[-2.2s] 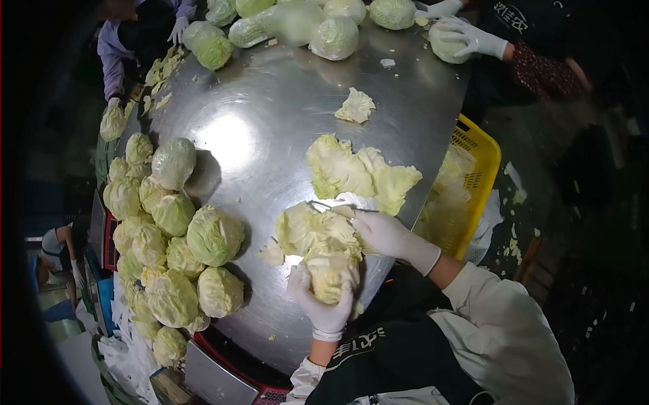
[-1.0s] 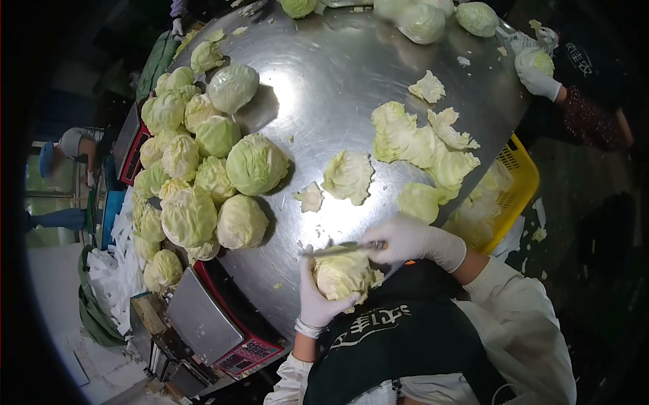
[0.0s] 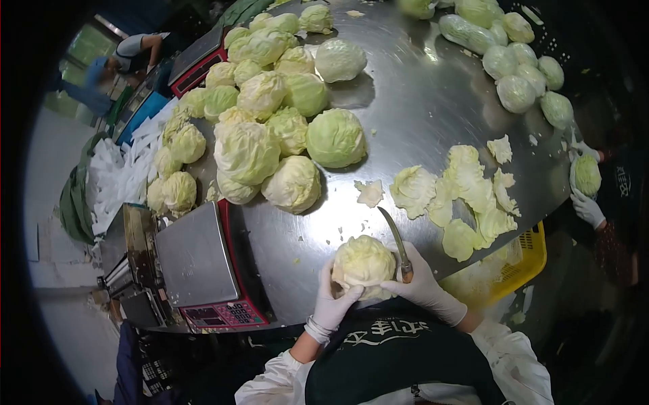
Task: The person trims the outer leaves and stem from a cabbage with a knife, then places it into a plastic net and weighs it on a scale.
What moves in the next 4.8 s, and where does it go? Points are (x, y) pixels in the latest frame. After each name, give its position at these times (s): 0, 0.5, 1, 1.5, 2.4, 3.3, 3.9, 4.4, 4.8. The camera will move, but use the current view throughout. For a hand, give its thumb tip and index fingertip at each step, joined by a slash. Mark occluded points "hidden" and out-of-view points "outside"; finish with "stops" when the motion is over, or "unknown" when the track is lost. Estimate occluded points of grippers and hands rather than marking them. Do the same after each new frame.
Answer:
pale yellow cabbage: (363, 266) (359, 260) (362, 250) (330, 277) (334, 294) (343, 290) (394, 252) (419, 250) (408, 263)
curved knife: (399, 244) (385, 242) (376, 246) (357, 254) (338, 284) (402, 200) (404, 239) (407, 238) (428, 208)
left hand: (362, 288)/(338, 254) (371, 284)/(338, 241) (376, 270)/(335, 229) (339, 304)/(310, 266) (356, 317)/(324, 285) (355, 309)/(327, 271) (401, 272)/(376, 239) (414, 267)/(388, 232) (391, 289)/(371, 253)
right hand: (379, 286)/(385, 246) (382, 269)/(386, 238) (387, 268)/(390, 235) (364, 285)/(359, 266) (362, 290)/(359, 278) (377, 250)/(377, 241) (420, 264)/(419, 238) (421, 259)/(426, 235) (441, 227)/(436, 221)

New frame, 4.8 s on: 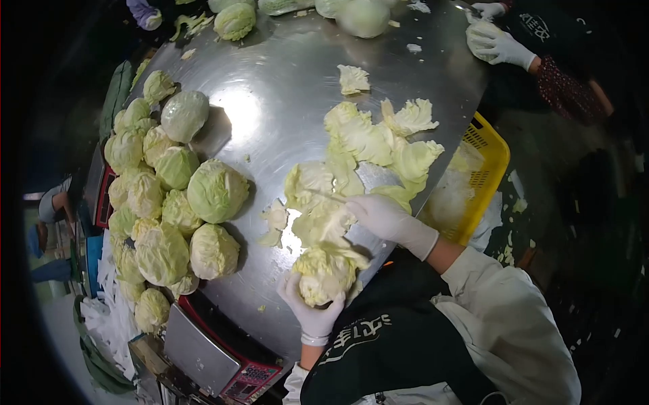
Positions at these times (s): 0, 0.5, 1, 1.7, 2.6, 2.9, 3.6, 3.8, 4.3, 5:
pale yellow cabbage: (323, 275) (324, 289) (302, 313) (274, 316) (158, 274) (135, 272) stops
curved knife: (331, 196) (327, 254) (339, 196) (355, 188) (331, 278) (342, 183) (384, 127) (441, 137) (442, 142) (405, 162)
plastic-wrapped cabbage: (185, 115) (185, 115) (185, 115) (185, 115) (185, 115) (185, 115) (185, 115) (185, 115) (188, 109) (322, 227)
bunch of loose cabbage leaves: (370, 157) (370, 157) (370, 157) (370, 157) (370, 157) (370, 157) (409, 179) (433, 177) (415, 171) (415, 171)
left hand: (344, 293)/(300, 275) (342, 299)/(305, 283) (327, 326)/(288, 303) (244, 327)/(270, 296) (143, 275)/(151, 269) (172, 317)/(154, 299) (386, 206)/(369, 159) (373, 191)/(367, 131) (205, 121)/(180, 88) (326, 264)/(314, 202)
right hand: (353, 206)/(348, 201) (341, 273)/(328, 237) (355, 218)/(355, 208) (356, 217)/(354, 204) (354, 312)/(347, 299) (350, 210)/(356, 201) (401, 149)/(392, 133) (446, 162)/(441, 149) (438, 171)/(440, 163) (403, 195)/(399, 183)

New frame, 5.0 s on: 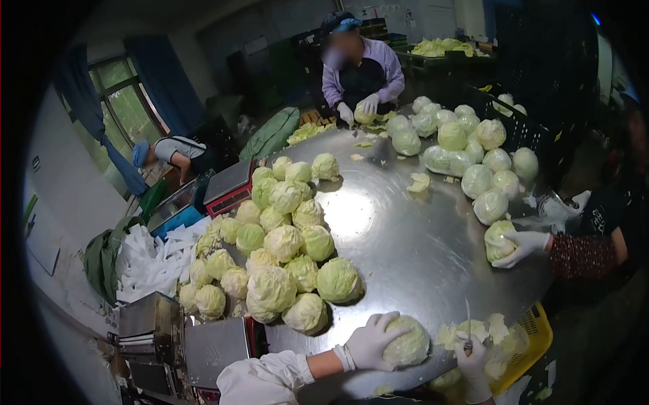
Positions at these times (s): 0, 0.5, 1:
curved knife: (469, 326) (375, 344) (382, 340)
plastic-wrapped cabbage: (403, 341) (354, 376) (345, 379)
left hand: (392, 361)/(411, 325) (358, 397)/(330, 364) (348, 403)/(322, 368)
right hand: (456, 346)/(458, 338) (369, 372)/(370, 356) (370, 372)/(370, 356)

